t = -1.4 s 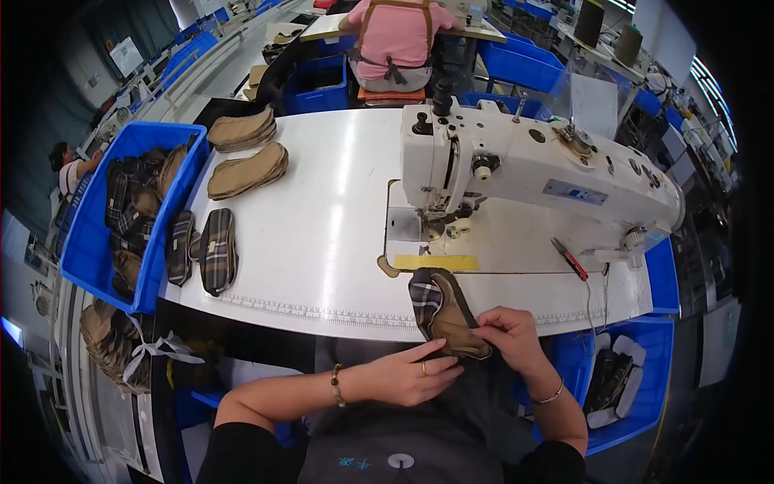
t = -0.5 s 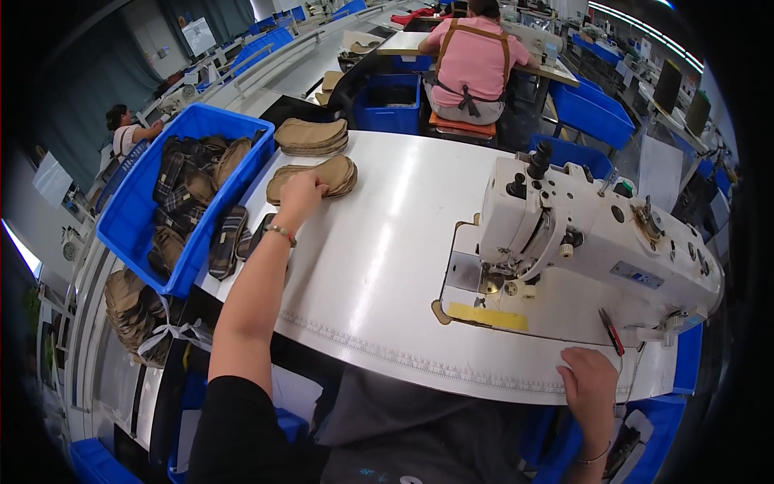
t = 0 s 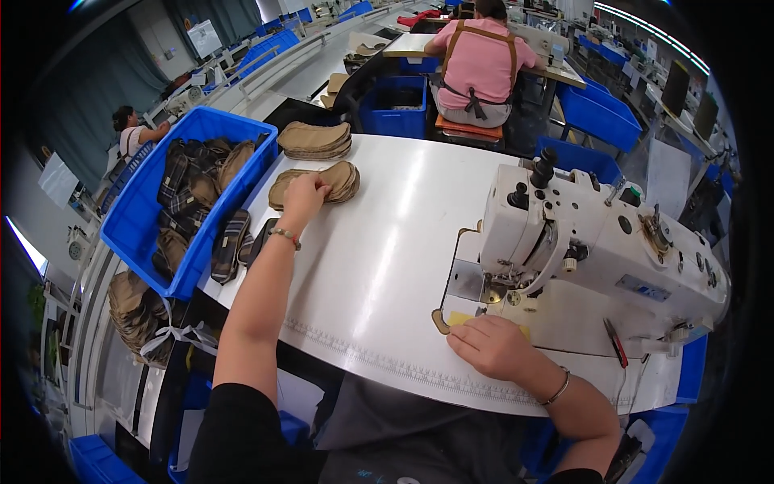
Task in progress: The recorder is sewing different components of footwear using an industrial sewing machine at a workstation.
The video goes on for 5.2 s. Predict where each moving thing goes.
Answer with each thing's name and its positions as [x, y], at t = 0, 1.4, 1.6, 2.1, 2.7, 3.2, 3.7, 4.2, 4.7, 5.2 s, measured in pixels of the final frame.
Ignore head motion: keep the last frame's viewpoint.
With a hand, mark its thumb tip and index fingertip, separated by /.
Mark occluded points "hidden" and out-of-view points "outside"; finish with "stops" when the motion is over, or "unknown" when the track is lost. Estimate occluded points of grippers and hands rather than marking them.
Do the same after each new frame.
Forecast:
tan oval fabric piece: [314, 181] [423, 291] stops
dark plaid zippered piece with gold label: [260, 242] [383, 326] [403, 328] [439, 387] [445, 380] [445, 375] [443, 378] [443, 375] [429, 389] [431, 322]
left hand: [326, 187]/[319, 187] [333, 304]/[337, 280] [358, 329]/[361, 306] [369, 377]/[391, 404] [436, 354]/[433, 359] [438, 376]/[432, 375] [441, 380]/[453, 372] [438, 368]/[445, 364] [410, 369]/[412, 372] [461, 311]/[465, 308]
right hand: [464, 346]/[457, 339] [441, 379]/[440, 347] [471, 358]/[451, 340] [470, 359]/[452, 349] [446, 404]/[438, 396] [457, 363]/[456, 365] [455, 362]/[456, 365] [456, 354]/[453, 361] [439, 387]/[443, 389] [449, 361]/[453, 322]

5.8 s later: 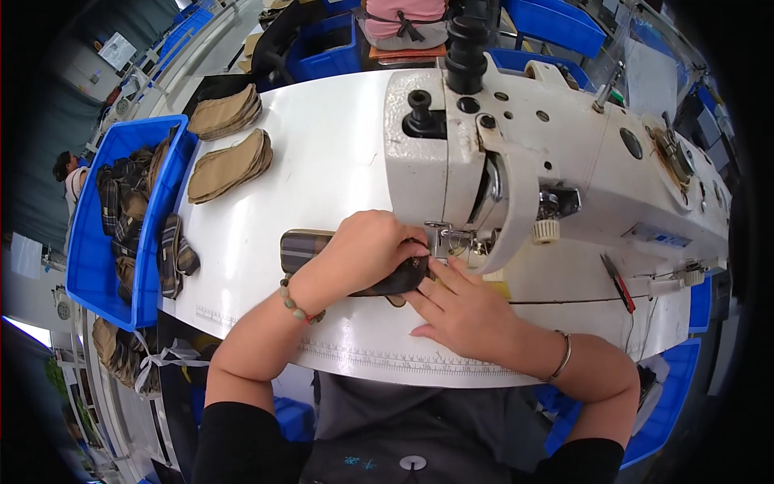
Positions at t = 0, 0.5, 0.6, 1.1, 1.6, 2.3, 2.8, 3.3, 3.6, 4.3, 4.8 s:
tan oval fabric piece: hidden hidden hidden hidden [340, 261] [338, 257] [337, 256] [343, 227] [342, 225] stops
dark plaid zippered piece with gold label: [353, 263] [353, 263] [354, 263] [353, 268] [355, 283] [355, 279] [356, 281] [368, 254] [368, 252] [363, 248] [362, 244]
left hand: [420, 249]/[417, 245] [418, 249]/[415, 247] [420, 247]/[416, 245] [421, 245]/[419, 241] [417, 251]/[414, 247] [422, 250]/[415, 245] [414, 251]/[415, 240] [414, 217]/[427, 204] [416, 216]/[428, 204] [421, 254]/[435, 239] [428, 255]/[433, 236]
right hand: [416, 337]/[410, 293] [419, 330]/[411, 296] [422, 322]/[417, 298] [439, 291]/[428, 276] [445, 304]/[435, 285] [449, 313]/[434, 282] [448, 306]/[432, 276] [455, 283]/[444, 255] [459, 271]/[448, 249] [451, 259]/[447, 252] [451, 262]/[451, 252]

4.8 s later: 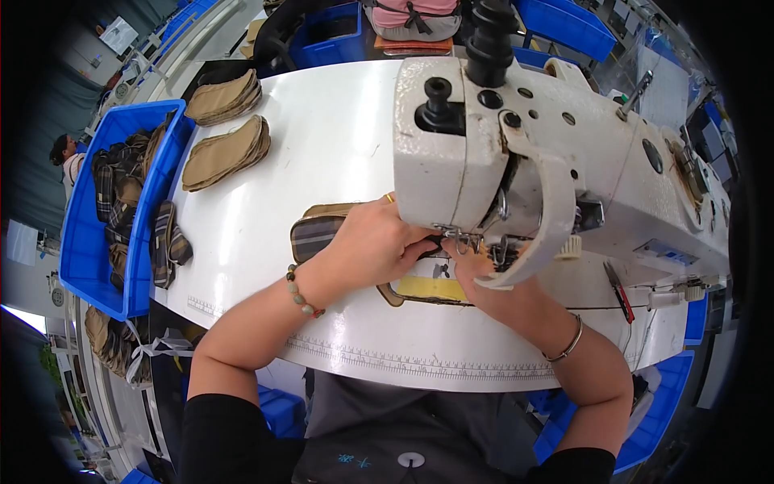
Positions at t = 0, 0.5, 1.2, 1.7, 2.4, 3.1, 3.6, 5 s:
tan oval fabric piece: [339, 212] [338, 211] [329, 214] [320, 230] [345, 310] [337, 313] [353, 310] hidden
dark plaid zippered piece with gold label: [360, 238] [362, 238] [365, 241] [371, 260] [388, 302] [384, 299] [390, 301] [404, 272]
left hand: [428, 253]/[435, 233] [425, 251]/[429, 235] [425, 248]/[426, 228] [431, 237]/[437, 204] [426, 236]/[430, 215] [426, 234]/[421, 212] [422, 234]/[411, 215] [393, 339]/[424, 288]
right hand: [452, 261]/[452, 251] [457, 280]/[443, 262] [456, 276]/[446, 259] [447, 264]/[449, 266] [453, 293]/[442, 264] [414, 330]/[427, 309] [415, 339]/[431, 314] [440, 328]/[443, 312]

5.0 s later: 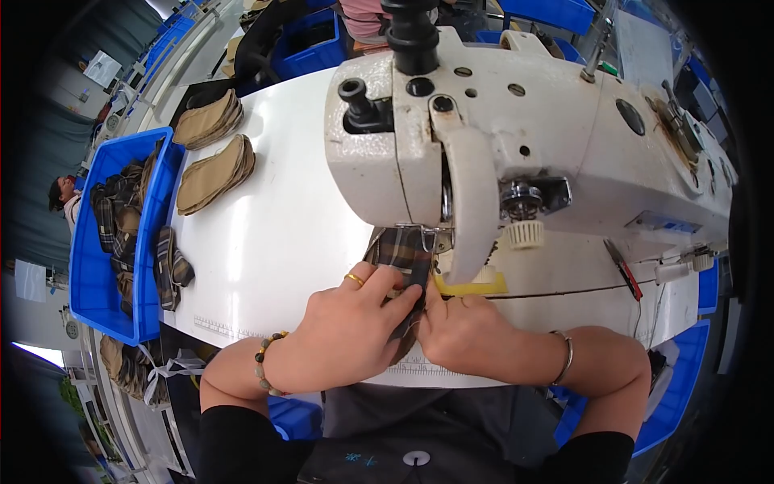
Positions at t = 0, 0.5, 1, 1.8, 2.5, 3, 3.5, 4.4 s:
dark plaid zippered piece with gold label: [397, 272] [395, 274] [399, 273] [400, 246] [404, 236] [409, 237] [406, 229] [405, 240]
left hand: [391, 340]/[417, 286] [394, 334]/[411, 299] [404, 344]/[426, 298] [411, 301]/[421, 269] [420, 280]/[424, 265] [402, 268]/[410, 247] [409, 260]/[409, 251] [410, 278]/[381, 231]
right hand: [439, 324]/[440, 309] [436, 348]/[443, 338] [433, 362]/[441, 351] [438, 318]/[438, 304] [437, 314]/[429, 292] [438, 290]/[439, 276] [442, 260]/[446, 249] [443, 260]/[444, 262]

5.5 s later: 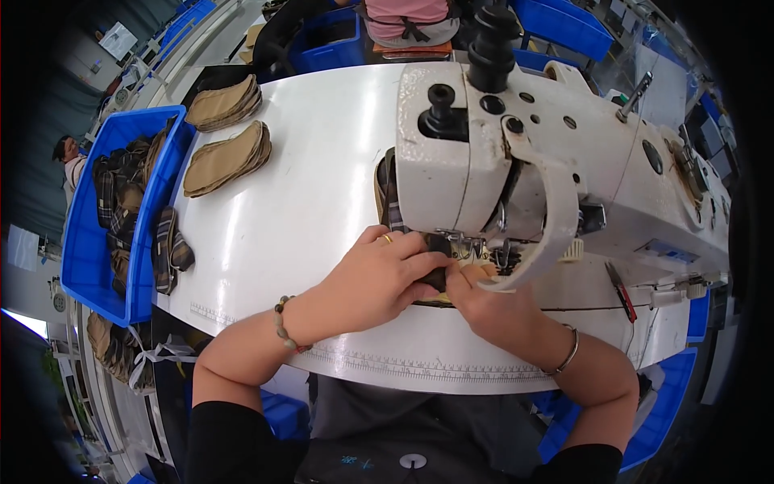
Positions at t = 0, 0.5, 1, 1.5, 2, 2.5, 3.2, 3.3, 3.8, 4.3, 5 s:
dark plaid zippered piece with gold label: [408, 227] [420, 241] [425, 240] [425, 244] [425, 243] [401, 198] [424, 247] [427, 246] [381, 170] [367, 167] [353, 200]
left hand: [430, 288]/[440, 266] [423, 282]/[429, 265] [426, 284]/[434, 270] [424, 264]/[428, 250] [430, 258]/[433, 248] [432, 258]/[435, 245] [430, 268]/[433, 250] [434, 261]/[435, 243] [431, 246]/[426, 224] [434, 245]/[434, 215] [427, 237]/[435, 212]
right hand: [466, 291]/[455, 269] [453, 314]/[443, 286] [447, 317]/[439, 295] [450, 296]/[438, 263] [454, 296]/[440, 265] [462, 284]/[451, 265] [470, 289]/[451, 261] [466, 282]/[449, 256] [464, 287]/[450, 262] [463, 288]/[449, 266] [444, 298]/[442, 285]

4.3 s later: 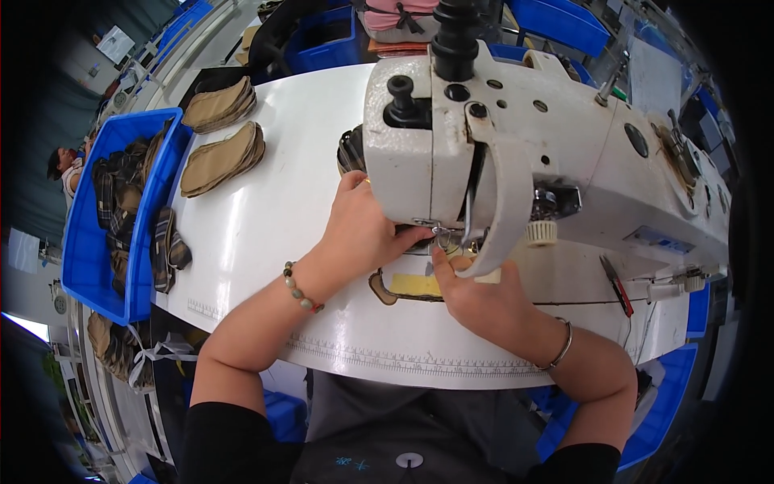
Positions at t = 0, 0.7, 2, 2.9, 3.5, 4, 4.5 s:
dark plaid zippered piece with gold label: [358, 163] [344, 196] [334, 215] [351, 224] stops
left hand: [425, 240]/[425, 210] [419, 232]/[426, 207] [423, 234]/[426, 213] [405, 276]/[419, 251] [405, 274]/[424, 252] [405, 272]/[418, 250] [400, 260]/[406, 252]
right hand: [455, 283]/[441, 261] [436, 292]/[434, 279] [432, 305]/[432, 296] [436, 303]/[436, 296] [434, 302]/[429, 287] [443, 292]/[445, 288] [444, 265]/[443, 258]

